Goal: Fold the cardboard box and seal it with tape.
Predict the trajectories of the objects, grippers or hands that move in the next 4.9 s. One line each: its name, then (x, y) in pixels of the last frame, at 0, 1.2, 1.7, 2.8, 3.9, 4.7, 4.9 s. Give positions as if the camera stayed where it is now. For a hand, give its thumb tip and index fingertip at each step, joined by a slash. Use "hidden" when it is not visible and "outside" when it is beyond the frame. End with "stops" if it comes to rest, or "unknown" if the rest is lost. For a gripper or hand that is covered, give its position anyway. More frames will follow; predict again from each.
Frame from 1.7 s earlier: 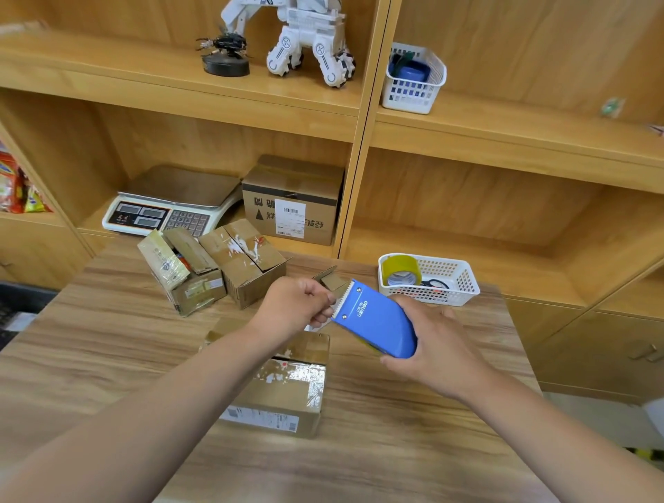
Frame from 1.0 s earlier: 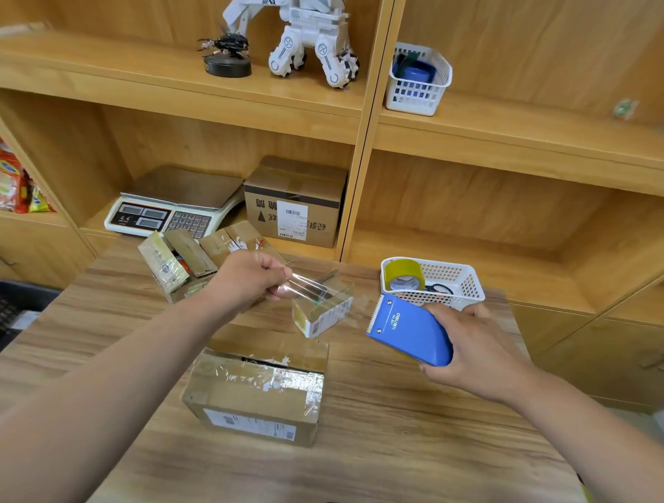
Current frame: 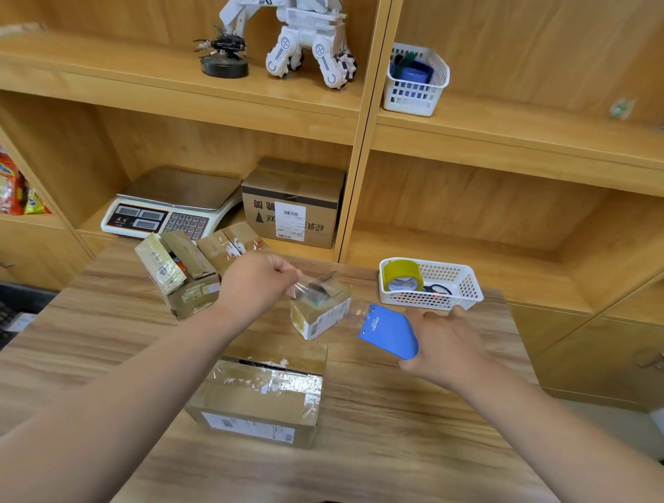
blue tape dispenser: (390, 332) (398, 357) (391, 373) (401, 366) stops
strip of clear tape: (326, 298) hidden hidden (299, 336) (292, 344) stops
left hand: (298, 269)/(296, 289) (317, 291)/(316, 297) (311, 278)/(313, 280) (262, 317)/(265, 320) (254, 347)/(250, 342) (250, 348)/(248, 345) (256, 336)/(249, 331)
right hand: (403, 348)/(409, 321) (405, 383)/(416, 351) (375, 340)/(378, 324) (330, 336)/(335, 321) (325, 340)/(336, 308) (322, 341)/(336, 310) (321, 343)/(338, 310)

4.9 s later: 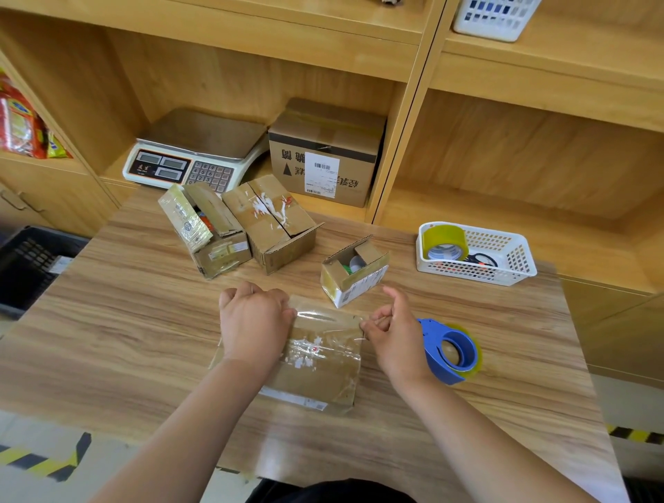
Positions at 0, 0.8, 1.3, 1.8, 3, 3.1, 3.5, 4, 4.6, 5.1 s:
cardboard box with white label: (299, 356) (298, 358) (298, 355) (297, 355) (292, 354) (292, 354) (287, 350) stops
left hand: (290, 306)/(282, 301) (289, 293)/(283, 293) (282, 321)/(276, 317) (271, 321)/(261, 303) (302, 333)/(303, 287) (309, 336)/(310, 286) (367, 351)/(367, 305) (366, 351)/(365, 302) (357, 342)/(364, 299) (360, 344)/(365, 299)
right hand: (360, 319)/(380, 283) (365, 316)/(383, 280) (363, 317)/(383, 281) (365, 320)/(379, 286) (364, 318)/(383, 284) (365, 320)/(383, 285) (368, 319)/(386, 286) (379, 328)/(386, 297) (363, 342)/(374, 309) (366, 323)/(369, 305)

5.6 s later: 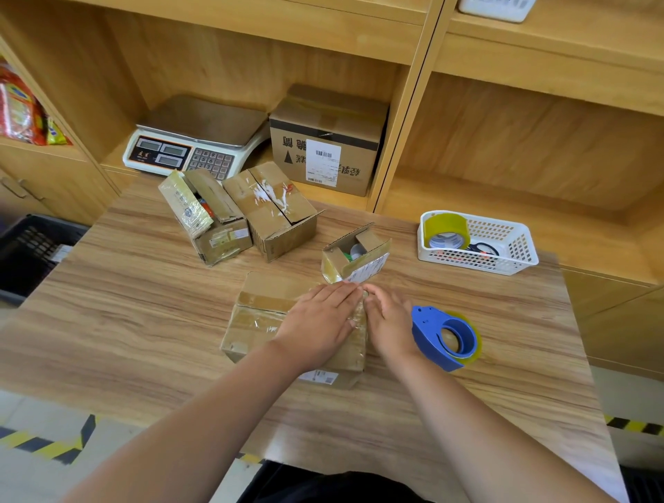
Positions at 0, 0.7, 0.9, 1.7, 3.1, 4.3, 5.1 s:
blue tape dispenser: (444, 337) (444, 337) (444, 337) (444, 337) (438, 333) (471, 340) (393, 323)
cardboard box with white label: (290, 329) (301, 332) (299, 333) (301, 332) (297, 332) (294, 338) (299, 347)
left hand: (356, 317)/(359, 285) (316, 286)/(309, 279) (314, 282)/(307, 281) (310, 277)/(308, 281) (311, 273)/(304, 286) (374, 316)/(370, 289) (339, 311)/(335, 305)
right hand: (369, 298)/(358, 286) (366, 294)/(356, 297) (343, 292)/(355, 299) (329, 282)/(327, 294) (437, 337)/(444, 328) (465, 360)/(463, 319) (421, 338)/(423, 303)

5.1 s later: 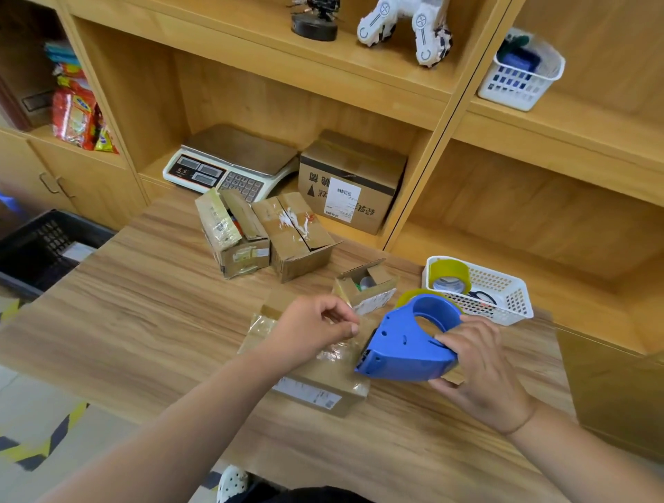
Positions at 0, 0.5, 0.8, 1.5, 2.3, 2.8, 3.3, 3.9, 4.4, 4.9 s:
blue tape dispenser: (410, 340) (321, 316) (306, 297) (304, 306) (311, 312) (301, 314) (296, 314) (297, 313) (302, 314) (312, 312)
left hand: (357, 328)/(355, 323) (290, 308)/(286, 308) (280, 300)/(277, 301) (276, 310)/(274, 306) (229, 299)/(226, 299) (229, 300)/(221, 309) (245, 318)/(238, 329) (243, 327)/(248, 320) (253, 295)/(255, 288) (285, 368)/(296, 279)
right hand: (427, 362)/(432, 331) (349, 359)/(345, 313) (340, 340)/(336, 292) (330, 342)/(330, 303) (335, 343)/(337, 309) (325, 345)/(332, 307) (320, 347)/(325, 307) (321, 347)/(328, 311) (323, 346)/(333, 313) (323, 348)/(339, 312)

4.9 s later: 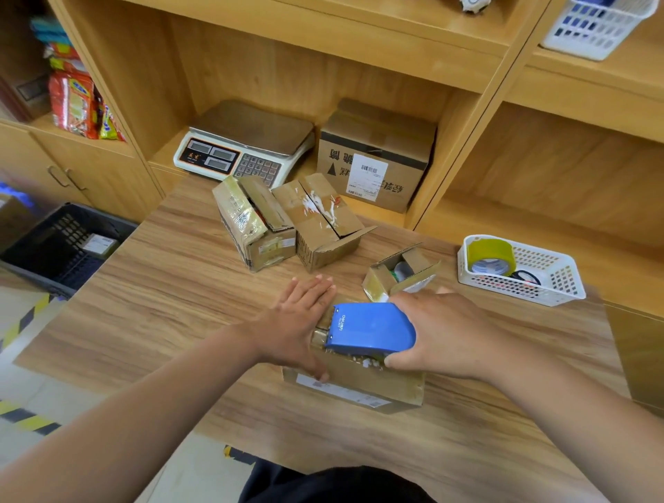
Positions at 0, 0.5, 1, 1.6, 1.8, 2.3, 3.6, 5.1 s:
blue tape dispenser: (371, 329) (421, 329) (514, 363) (493, 369) (482, 371) (470, 372) (393, 314) (403, 318)
cardboard box with white label: (353, 365) (357, 356) (364, 354) (364, 356) (365, 355) (368, 355) (372, 361) (372, 363)
left hand: (333, 376)/(335, 277) (336, 383)/(339, 279) (340, 377)/(340, 282) (341, 377)/(341, 283) (342, 377)/(341, 282) (402, 396)/(410, 303) (356, 368)/(354, 245) (344, 358)/(355, 282)
right hand: (380, 361)/(390, 317) (435, 361)/(435, 322) (534, 402)/(522, 357) (513, 401)/(507, 367) (502, 400)/(498, 369) (483, 405)/(486, 376) (406, 335)/(408, 290) (412, 342)/(385, 274)

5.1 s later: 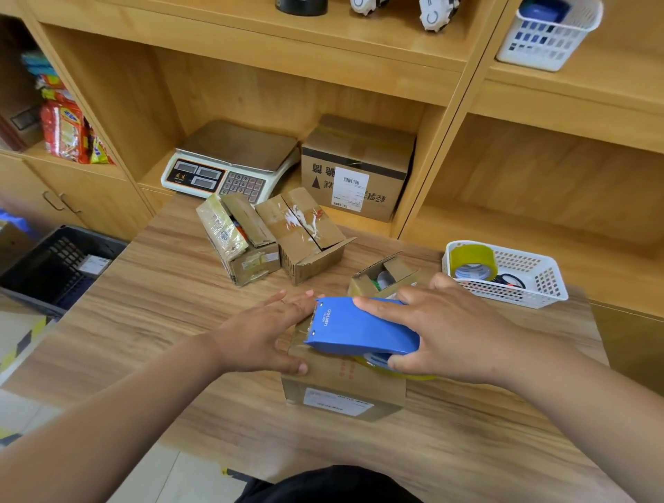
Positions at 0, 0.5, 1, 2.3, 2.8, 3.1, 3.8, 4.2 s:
blue tape dispenser: (363, 329) (457, 351) (519, 373) (476, 379) (401, 357) (329, 344) (306, 338) (407, 342)
cardboard box with white label: (342, 374) (346, 360) (350, 360) (345, 360) (343, 374) (318, 373) (301, 374) (305, 360)
left hand: (312, 371)/(325, 294) (317, 369)/(330, 300) (315, 372)/(333, 301) (410, 408)/(418, 321) (322, 397)/(337, 290) (264, 394)/(276, 292) (259, 369)/(269, 296) (265, 367)/(274, 302)
right hand: (373, 352)/(346, 287) (470, 378)/(442, 319) (530, 399)/(508, 341) (479, 395)/(468, 347) (410, 381)/(394, 326) (337, 354)/(317, 296) (310, 360)/(289, 299) (415, 364)/(386, 308)

